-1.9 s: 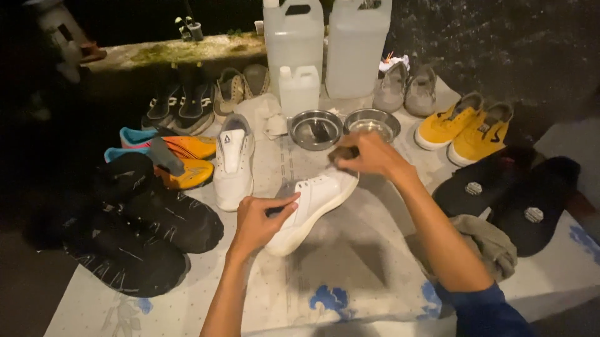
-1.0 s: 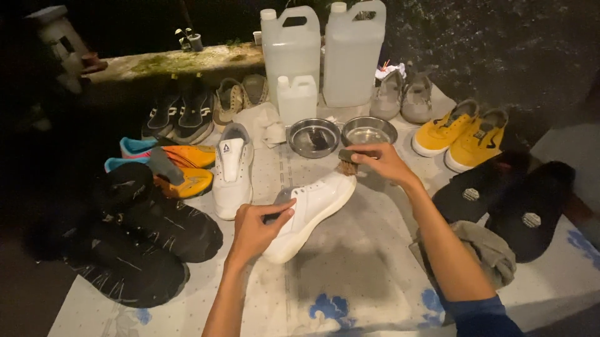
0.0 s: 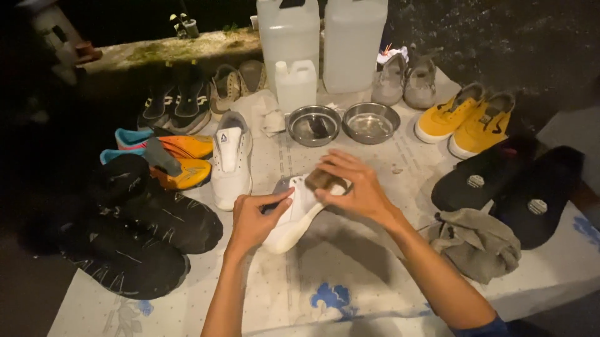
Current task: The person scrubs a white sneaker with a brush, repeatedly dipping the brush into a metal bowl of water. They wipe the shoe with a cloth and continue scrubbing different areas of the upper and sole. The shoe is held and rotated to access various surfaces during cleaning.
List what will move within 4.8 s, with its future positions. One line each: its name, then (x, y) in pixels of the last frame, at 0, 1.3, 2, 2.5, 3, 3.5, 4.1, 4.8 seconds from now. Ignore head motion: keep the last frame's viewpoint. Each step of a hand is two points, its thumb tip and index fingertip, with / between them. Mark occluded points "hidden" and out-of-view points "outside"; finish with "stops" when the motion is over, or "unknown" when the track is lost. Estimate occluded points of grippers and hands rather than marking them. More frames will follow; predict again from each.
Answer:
white sneaker: (298, 212) (307, 210) (298, 209) (294, 200) (295, 198) (294, 199) (309, 214) (317, 207)
wooden scrub brush: (322, 181) (331, 166) (331, 176) (325, 180) (318, 189) (331, 182) (327, 185) (354, 177)
left hand: (291, 203)/(292, 192) (295, 208)/(299, 199) (289, 203)/(291, 192) (280, 197)/(282, 183) (280, 196)/(281, 181) (279, 194)/(280, 181) (304, 213)/(313, 204) (313, 226)/(323, 229)
right hand: (314, 195)/(317, 168) (321, 179)/(327, 155) (320, 188)/(335, 163) (317, 194)/(329, 171) (305, 207)/(313, 179) (316, 192)/(325, 170) (319, 199)/(323, 172) (348, 186)/(350, 164)

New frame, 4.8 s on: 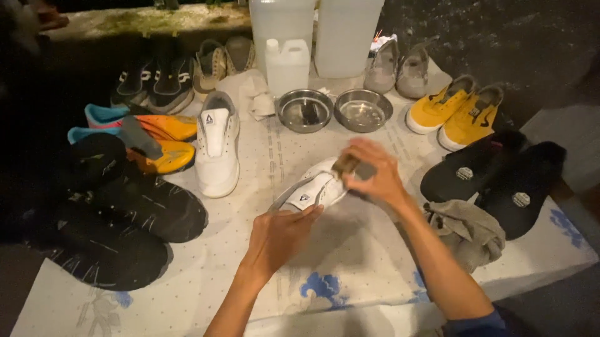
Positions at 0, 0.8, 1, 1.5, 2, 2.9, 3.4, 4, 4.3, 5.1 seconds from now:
white sneaker: (309, 197) (301, 206) (304, 204) (307, 206) (307, 203) (309, 202) (310, 200) (313, 198) (313, 196) (286, 187)
wooden scrub brush: (347, 166) (323, 180) (334, 172) (345, 156) (353, 155) (354, 157) (362, 150) (355, 171) (356, 154) (330, 160)
left hand: (305, 216)/(315, 219) (324, 235)/(336, 225) (324, 237)/(338, 228) (329, 237)/(339, 230) (318, 235)/(335, 227) (313, 233)/(334, 220) (312, 232)/(333, 224) (317, 222)/(324, 216) (296, 213)/(306, 212) (268, 184)/(270, 171)
right hand: (341, 175)/(344, 152) (323, 192)/(318, 166) (333, 182)/(329, 159) (339, 167)/(342, 146) (349, 168)/(356, 141) (352, 167)/(353, 144) (357, 159)/(363, 136) (351, 176)/(350, 158) (346, 165)/(354, 143) (318, 170)/(332, 145)

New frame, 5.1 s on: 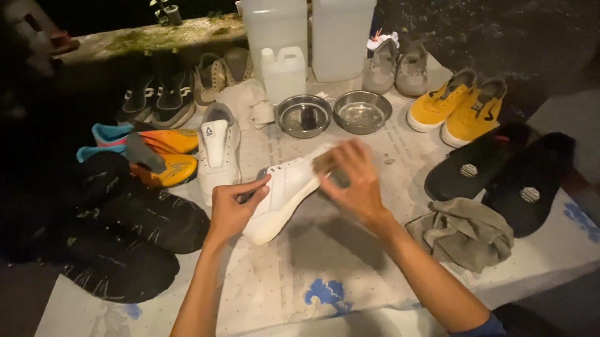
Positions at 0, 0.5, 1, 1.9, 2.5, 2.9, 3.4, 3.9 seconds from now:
white sneaker: (285, 193) (276, 195) (281, 200) (290, 206) (289, 208) (293, 205) (294, 202) (282, 201)
wooden scrub brush: (327, 164) (302, 183) (315, 162) (316, 161) (310, 165) (323, 157) (331, 157) (312, 169)
left hand: (267, 191)/(268, 178) (269, 189)/(267, 176) (269, 192)/(271, 180) (280, 199)/(284, 188) (282, 202)/(289, 193) (284, 203)/(293, 196) (281, 200)/(286, 191) (273, 193)/(273, 179)
right hand: (316, 174)/(328, 149) (293, 199)/(300, 168) (307, 172)/(318, 149) (308, 172)/(316, 149) (302, 178)/(309, 153) (314, 168)/(323, 147) (324, 168)/(334, 143) (300, 182)/(316, 154)

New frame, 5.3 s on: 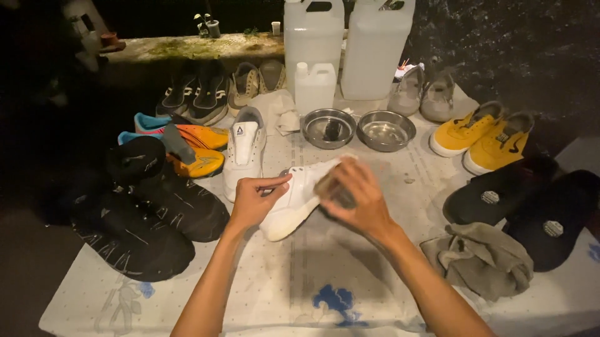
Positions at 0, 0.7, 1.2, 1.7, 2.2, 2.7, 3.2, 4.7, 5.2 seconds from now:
white sneaker: (298, 197) (300, 196) (305, 194) (306, 198) (310, 199) (308, 202) (307, 202) (313, 197) (318, 201)
wooden scrub brush: (329, 184) (335, 184) (354, 168) (357, 159) (363, 156) (344, 162) (345, 166) (364, 164) (367, 153)
left hand: (287, 188)/(288, 176) (287, 186)/(288, 174) (287, 188)/(289, 177) (292, 192)/(294, 180) (294, 194)/(297, 182) (296, 195)/(299, 187) (296, 196)/(299, 187) (295, 194)/(298, 184) (301, 201)/(304, 191)
right hand: (321, 200)/(330, 170) (326, 200)/(334, 173) (346, 179)/(359, 156) (347, 168)/(360, 145) (355, 163)/(368, 141) (330, 168)/(341, 151) (341, 173)/(342, 151) (359, 174)/(368, 150) (361, 159)/(370, 139)

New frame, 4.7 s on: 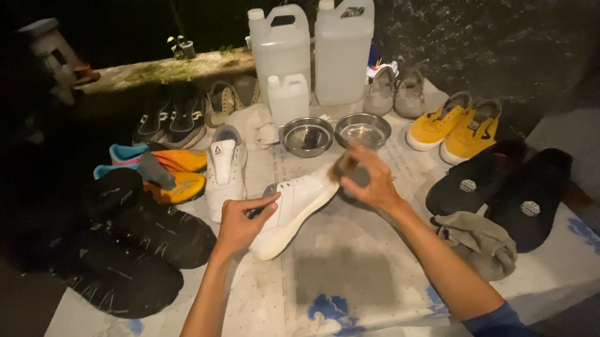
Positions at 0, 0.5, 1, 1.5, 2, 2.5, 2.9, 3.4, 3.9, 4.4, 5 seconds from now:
white sneaker: (294, 208) (299, 211) (305, 214) (305, 216) (304, 215) (304, 217) (302, 218) (307, 214) stops
wooden scrub brush: (342, 168) (344, 157) (343, 161) (330, 177) (334, 179) (330, 174) (318, 181) (344, 169) (356, 169) (356, 170) (345, 170)
left hand: (276, 207)/(278, 196) (283, 212)/(284, 202) (291, 220)/(296, 211) (295, 224)/(306, 218) (299, 230)/(312, 227) stops
right hand: (339, 178)/(345, 154) (340, 163)/(346, 143) (335, 171)/(342, 151) (323, 187)/(324, 165) (329, 187)/(329, 167) (319, 182)/(323, 163) (310, 189)/(310, 169) (336, 176)/(340, 157) (348, 177)/(357, 158) (348, 177)/(352, 160) (341, 167)/(342, 156)

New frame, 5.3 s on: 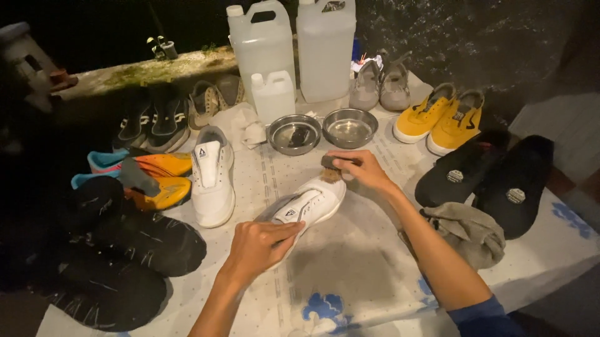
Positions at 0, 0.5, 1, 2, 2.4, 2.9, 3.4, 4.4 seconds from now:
white sneaker: (299, 213) (297, 213) (296, 217) (283, 212) stops
wooden scrub brush: (334, 167) (342, 176) (341, 177) (323, 178) (331, 165) (317, 182) (325, 167) (313, 170)
left hand: (293, 233)/(303, 226) (290, 232)/(300, 229) (282, 224)/(293, 220) (270, 209)/(271, 198) (265, 205)/(265, 194) (261, 204)/(263, 192) (262, 203)/(262, 192) (267, 206)/(267, 194)
right hand: (333, 161)/(326, 153) (339, 178)/(337, 159) (336, 184)/(334, 161) (321, 190)/(323, 163) (323, 180)/(333, 152) (309, 198)/(315, 168) (315, 177)/(324, 157) (303, 181)/(312, 156)

